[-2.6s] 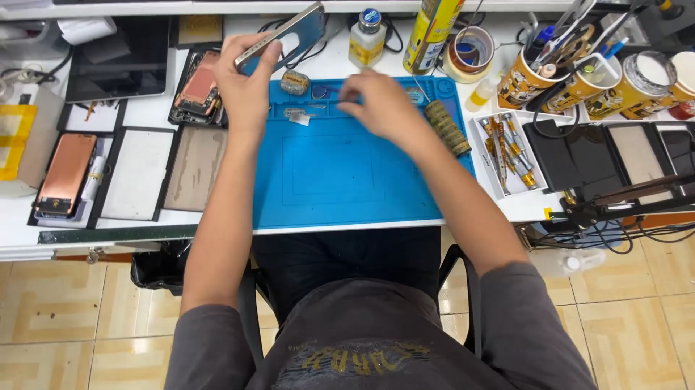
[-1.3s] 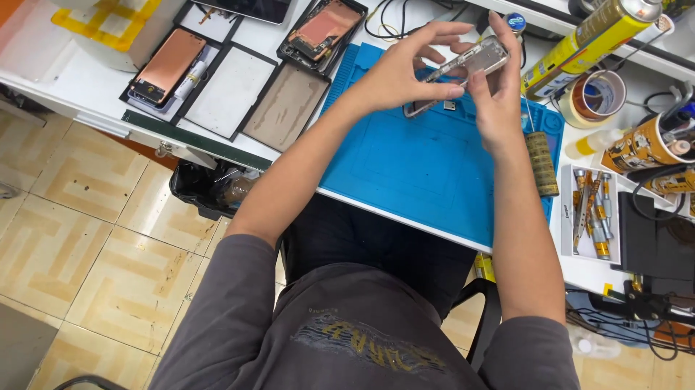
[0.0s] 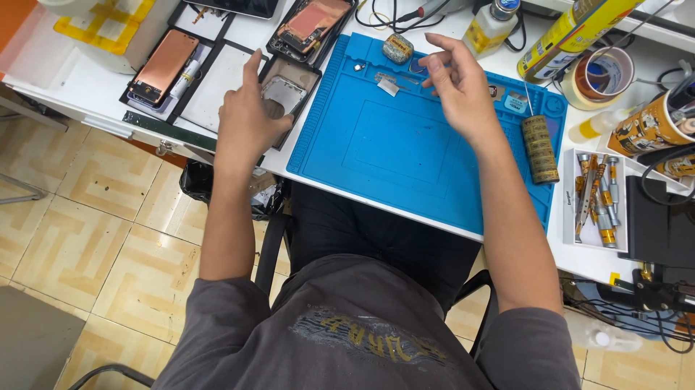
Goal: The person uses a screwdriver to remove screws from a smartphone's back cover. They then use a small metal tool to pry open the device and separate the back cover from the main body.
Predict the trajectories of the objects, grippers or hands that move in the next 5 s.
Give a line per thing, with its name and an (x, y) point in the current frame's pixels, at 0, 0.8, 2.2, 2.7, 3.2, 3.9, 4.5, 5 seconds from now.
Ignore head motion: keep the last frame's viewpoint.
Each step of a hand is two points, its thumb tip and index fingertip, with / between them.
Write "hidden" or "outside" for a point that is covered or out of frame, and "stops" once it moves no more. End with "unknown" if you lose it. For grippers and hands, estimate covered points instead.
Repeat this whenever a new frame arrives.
copper-backed phone screen with red patch: (312, 24) (331, 11) (433, 69) (472, 61) (457, 71) (458, 77) (444, 85) (437, 89)
left hand: (288, 119)/(257, 53) (334, 36)/outside (439, 101)/(405, 33) (481, 27)/(484, 23) (453, 39)/(453, 36) (463, 51)/(448, 55) (463, 54)/(455, 52) (464, 59)/(472, 55)
right hand: (432, 60)/(427, 37) (426, 73)/(418, 55) (457, 63)/(450, 66) (507, 33)/(497, 55) (490, 40)/(484, 56) (486, 43)/(484, 61) (616, 117)/(616, 139) (610, 180)/(604, 186)

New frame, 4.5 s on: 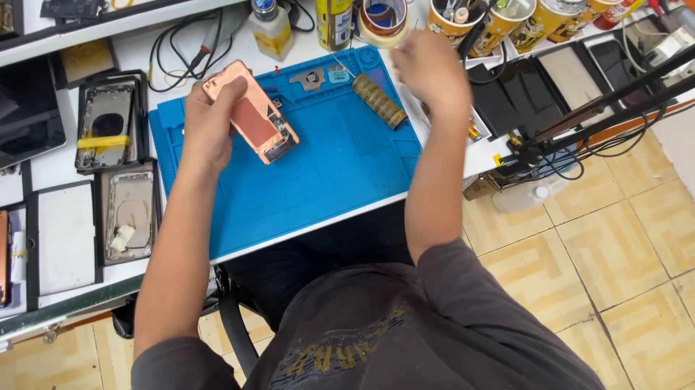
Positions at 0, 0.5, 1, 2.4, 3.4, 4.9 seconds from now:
copper-backed phone screen with red patch: (252, 112) (246, 121) (239, 127) (237, 122) (242, 128) (244, 131)
slim orange patterned blade tool: (431, 112) (430, 108) (424, 107) (298, 31) (292, 48) (298, 45)
left hand: (241, 81)/(237, 80) (243, 85)/(251, 74) (236, 80)/(239, 76) (239, 80)/(239, 80) (245, 91)/(241, 83) (250, 100)/(244, 80)
right hand: (399, 52)/(410, 69) (436, 96)/(437, 103) (455, 76)/(451, 75) (272, 53)/(273, 48) (260, 70)/(263, 63) (261, 68)/(267, 60)

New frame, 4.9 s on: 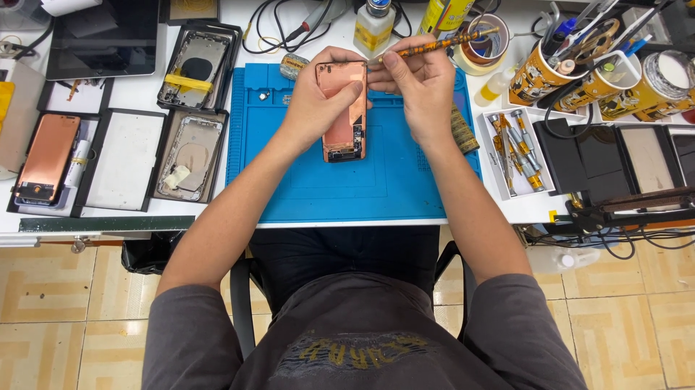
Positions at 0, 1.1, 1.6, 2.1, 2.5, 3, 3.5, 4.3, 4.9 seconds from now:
copper-backed phone screen with red patch: (343, 110) (341, 114) (340, 114) (343, 94) (332, 78) (341, 85) (349, 69) stops
slim orange patterned blade tool: (432, 46) (430, 39) (433, 38) (442, 37) (427, 47) (419, 51) (424, 47) (418, 50) (417, 49)
left hand: (361, 83)/(363, 62) (365, 89)/(360, 72) (365, 89)/(357, 75) (352, 67)/(357, 59) (339, 65)/(332, 37) (355, 93)/(340, 26) (349, 75)/(346, 30) (329, 46)/(348, 66) (331, 47)/(350, 57)
right hand: (387, 56)/(392, 51) (385, 55)/(391, 50) (388, 56)/(393, 50) (402, 47)/(404, 44) (382, 65)/(386, 57) (376, 71)/(382, 62) (383, 61)/(389, 54) (379, 63)/(384, 56) (377, 64)/(381, 58)

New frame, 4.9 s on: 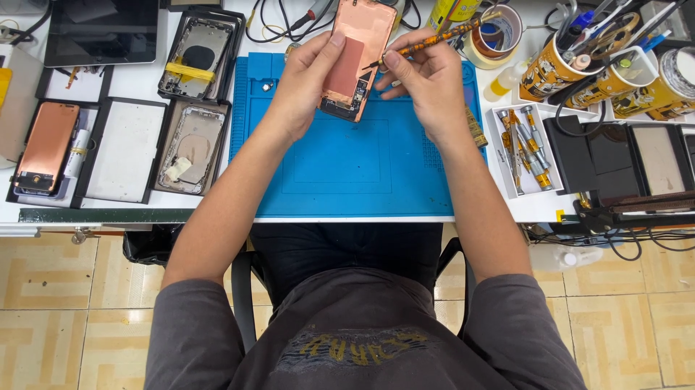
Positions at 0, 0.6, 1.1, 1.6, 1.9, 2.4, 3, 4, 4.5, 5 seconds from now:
copper-backed phone screen with red patch: (356, 61) (358, 60) (366, 74) (367, 88) (367, 122) (374, 146) (363, 144) (358, 146) stops
slim orange patterned blade tool: (432, 40) (433, 39) (480, 20) (422, 29) (455, 39) (536, 138) (521, 148) stops
left hand: (341, 36)/(360, 47) (343, 35)/(361, 49) (358, 53)/(371, 47) (366, 68)/(373, 51) (391, 100)/(394, 88) (388, 171)/(398, 127) (371, 129)/(376, 125) (372, 133)/(366, 125) (368, 134)/(370, 125) (371, 137)/(370, 128)
right hand: (389, 56)/(393, 49) (389, 55)/(392, 49) (453, 18)/(442, 20) (402, 44)/(407, 61) (453, 68)/(448, 81) (539, 148)/(550, 146) (400, 133)/(404, 112) (383, 161)/(382, 112) stops

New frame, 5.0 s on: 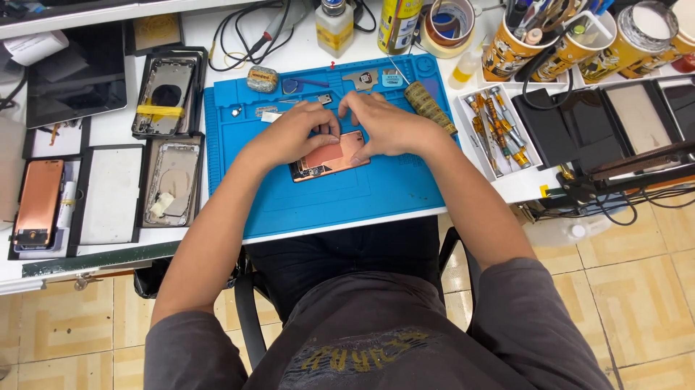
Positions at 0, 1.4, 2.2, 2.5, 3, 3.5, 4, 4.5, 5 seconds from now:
copper-backed phone screen with red patch: (329, 157) (327, 157) (327, 154) (328, 119) (333, 116) (335, 108) (334, 114) stops
left hand: (338, 143)/(336, 135) (328, 142)/(338, 139) (333, 132)/(330, 137) (322, 96)/(320, 97) (327, 95)/(323, 93) (330, 96)/(325, 88) (324, 98)/(327, 98) (330, 98)/(325, 96) (329, 103)/(327, 99)
right hand: (353, 166)/(346, 119) (352, 167)/(341, 118) (345, 151)/(339, 107) (331, 102)/(335, 110) (335, 98)/(337, 106) (340, 90)/(358, 106) (337, 99)/(352, 110) (336, 98)/(348, 113) (335, 91)/(341, 108)

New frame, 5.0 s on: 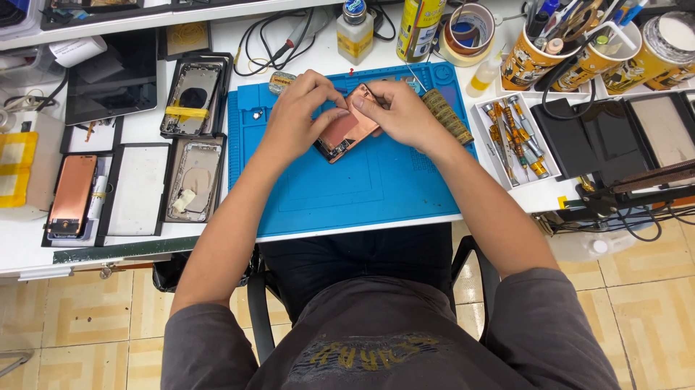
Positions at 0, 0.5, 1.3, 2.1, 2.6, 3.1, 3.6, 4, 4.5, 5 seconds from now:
copper-backed phone screen with red patch: (350, 122) (344, 107) (353, 100) (352, 111) (350, 99) (365, 95) (355, 83) (352, 91) (352, 98) (350, 102)
left hand: (346, 109)/(345, 105) (334, 91)/(329, 90) (297, 67)/(310, 51) (343, 107)/(342, 91) (294, 273)/(314, 274) (407, 245)/(348, 247) (349, 87)/(349, 62) (338, 80)/(339, 77) (339, 84)/(337, 79) (340, 85)/(336, 82)
right hand: (353, 98)/(358, 115) (350, 94)/(346, 92) (363, 81)/(356, 74) (355, 90)/(347, 79) (360, 86)/(354, 84) (370, 75)/(364, 68) (356, 60)/(356, 52) (347, 76)/(344, 70) (347, 79)/(343, 71) (347, 82)/(342, 75)

